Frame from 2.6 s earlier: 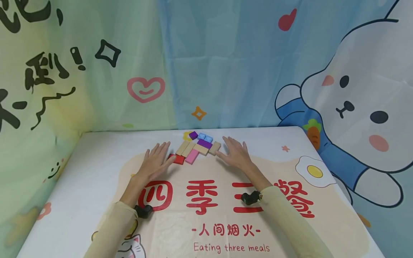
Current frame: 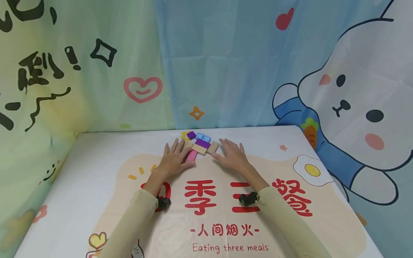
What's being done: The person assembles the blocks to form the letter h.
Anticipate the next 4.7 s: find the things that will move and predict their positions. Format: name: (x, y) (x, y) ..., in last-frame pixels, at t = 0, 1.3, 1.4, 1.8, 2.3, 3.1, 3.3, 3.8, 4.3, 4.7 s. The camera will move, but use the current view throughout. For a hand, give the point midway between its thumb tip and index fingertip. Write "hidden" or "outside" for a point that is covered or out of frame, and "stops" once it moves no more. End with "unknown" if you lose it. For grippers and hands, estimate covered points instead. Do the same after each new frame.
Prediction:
pink rectangular block: (192, 156) (192, 160) (193, 161) (197, 166) (201, 173) (214, 196) (216, 201) stops
left hand: (199, 155) (200, 159) (200, 159) (203, 166) (208, 172) (220, 193) (222, 199) (223, 201) (219, 200) (210, 201)

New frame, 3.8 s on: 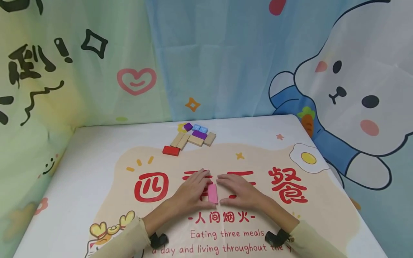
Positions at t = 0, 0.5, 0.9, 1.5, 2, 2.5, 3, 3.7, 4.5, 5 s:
left hand: (220, 191) (216, 190) (207, 191) (201, 191) (188, 188) (182, 172) (178, 149) (179, 150) (176, 154) (181, 160)

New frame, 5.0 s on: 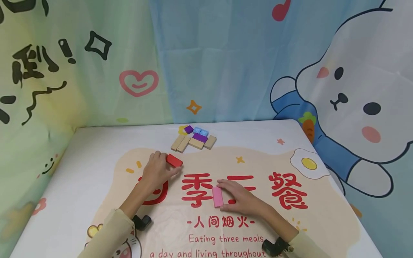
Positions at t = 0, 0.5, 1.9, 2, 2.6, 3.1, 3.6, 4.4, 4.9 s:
red rectangular block: (174, 161) (181, 168) (208, 171) (209, 172) (211, 175) (213, 176) (213, 176) stops
left hand: (181, 162) (187, 169) (213, 172) (214, 172) (216, 175) stops

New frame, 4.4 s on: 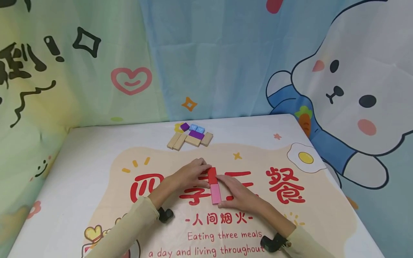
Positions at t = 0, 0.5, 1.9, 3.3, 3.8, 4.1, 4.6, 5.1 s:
left hand: (216, 175) (216, 174) (199, 172) (189, 171) (190, 171) (190, 171) (195, 170) (200, 151)

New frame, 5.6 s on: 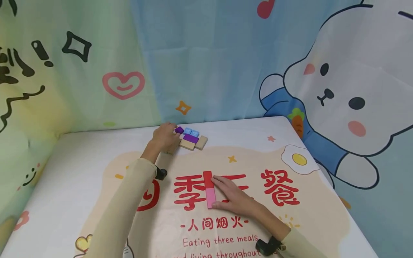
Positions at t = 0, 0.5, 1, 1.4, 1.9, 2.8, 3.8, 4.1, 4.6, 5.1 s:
small purple cube: (179, 130) (179, 131) (179, 130) (179, 131) (181, 129) (203, 156) (205, 166) stops
left hand: (185, 131) (185, 133) (185, 134) (185, 134) (187, 131) (208, 157) (209, 166) stops

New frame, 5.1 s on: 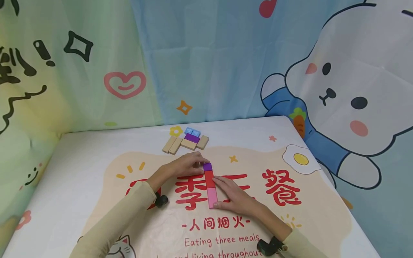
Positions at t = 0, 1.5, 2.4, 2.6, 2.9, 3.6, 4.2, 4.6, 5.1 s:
light blue cube: (188, 130) (188, 130) (188, 130) (188, 130) (189, 131) (186, 129) (188, 131) (191, 142) (192, 156)
left hand: (212, 167) (210, 165) (202, 141) (195, 133) (194, 130) (190, 129) (192, 132) (195, 143) (196, 157)

